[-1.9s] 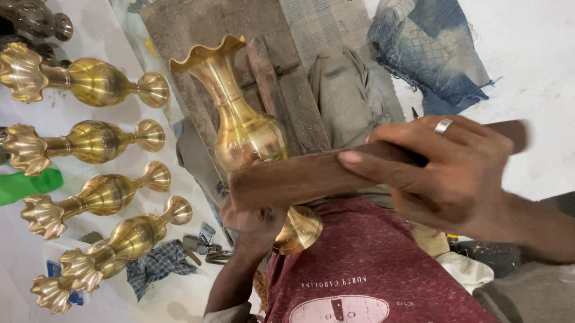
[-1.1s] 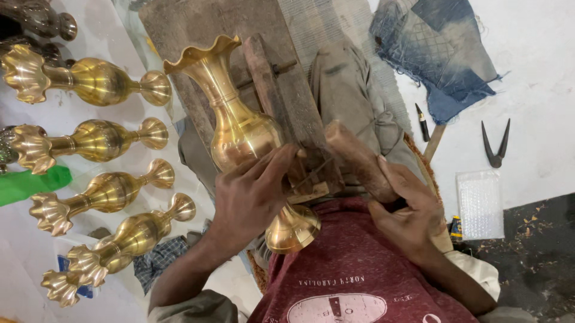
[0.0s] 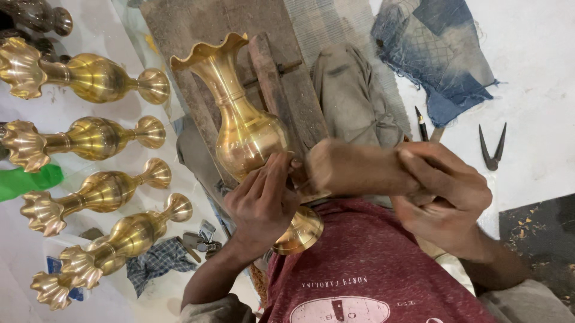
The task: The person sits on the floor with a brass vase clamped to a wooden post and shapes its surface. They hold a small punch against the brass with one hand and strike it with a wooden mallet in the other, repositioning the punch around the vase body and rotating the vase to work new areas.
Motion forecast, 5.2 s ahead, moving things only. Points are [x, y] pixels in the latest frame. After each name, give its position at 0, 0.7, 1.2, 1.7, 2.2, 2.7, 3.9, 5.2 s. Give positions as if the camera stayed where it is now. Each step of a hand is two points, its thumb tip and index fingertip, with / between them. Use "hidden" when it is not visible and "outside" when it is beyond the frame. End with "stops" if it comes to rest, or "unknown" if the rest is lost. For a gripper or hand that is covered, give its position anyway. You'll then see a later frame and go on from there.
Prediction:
wooden mallet stick: [386, 172] [358, 161] [243, 169] [269, 145] [342, 159] [382, 203] [368, 183] [349, 187]
small metal punch: [291, 163] [227, 168] hidden hidden hidden [287, 168] [270, 174] [299, 165]
left hand: [281, 182]/[281, 154] [223, 170]/[214, 150] [233, 176]/[222, 165] [237, 191]/[233, 165] [248, 194]/[251, 154] [270, 176]/[296, 162] [258, 176]/[267, 159] [264, 161]/[303, 149]
right hand: [397, 184]/[391, 154] [354, 191]/[361, 148] [289, 192]/[230, 156] [329, 165]/[258, 139] [368, 182]/[350, 140] [364, 210]/[380, 185] [373, 195]/[378, 174] [348, 210]/[350, 171]

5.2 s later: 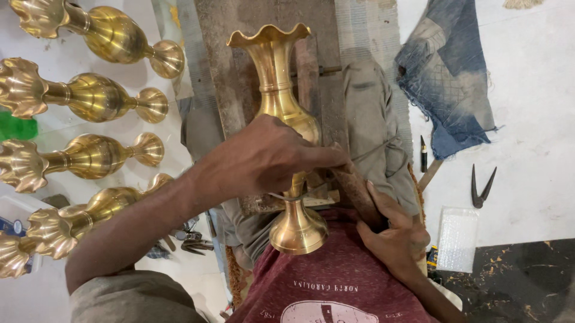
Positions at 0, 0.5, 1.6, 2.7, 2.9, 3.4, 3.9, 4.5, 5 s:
wooden mallet stick: [364, 197] [379, 197] [334, 143] [416, 179] [423, 208] [377, 200] [405, 199] [426, 154] [420, 198]
small metal punch: [334, 165] [340, 168] hidden [332, 156] [332, 164] [339, 169] [345, 168] [301, 155] [344, 164]
left hand: [299, 155]/[342, 151] [305, 162]/[330, 162] [270, 162]/[262, 143] [298, 173]/[325, 145] [307, 168]/[334, 156] [324, 162]/[350, 156] [299, 159]/[339, 157] [280, 174]/[296, 145] [311, 161]/[343, 148]
right hand: [358, 220]/[369, 182] [375, 213]/[386, 206] [376, 167]/[348, 122] [398, 208]/[423, 179] [387, 219]/[405, 201] [374, 217]/[392, 199] [384, 215]/[402, 198] [416, 187]/[437, 139] [389, 216]/[410, 189]

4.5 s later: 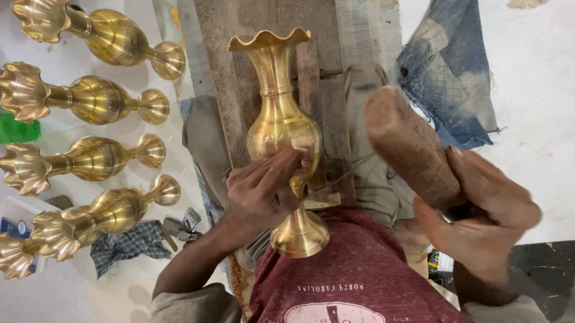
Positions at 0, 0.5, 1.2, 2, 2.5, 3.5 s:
wooden mallet stick: [427, 161] [421, 202] [354, 145] [334, 115] [391, 136] [390, 197]
small metal punch: [301, 160] [344, 169] [258, 156] [279, 152] [296, 148] [325, 166]
left hand: [280, 178]/[296, 150] [312, 166]/[344, 154] [257, 165]/[244, 141] [273, 175]/[265, 141] [269, 180]/[286, 135] [298, 146]/[340, 151]
right hand: [416, 194]/[437, 147] [389, 220]/[411, 193] [363, 180]/[365, 128] [394, 159]/[335, 79] [419, 170]/[395, 118] [373, 222]/[396, 192]

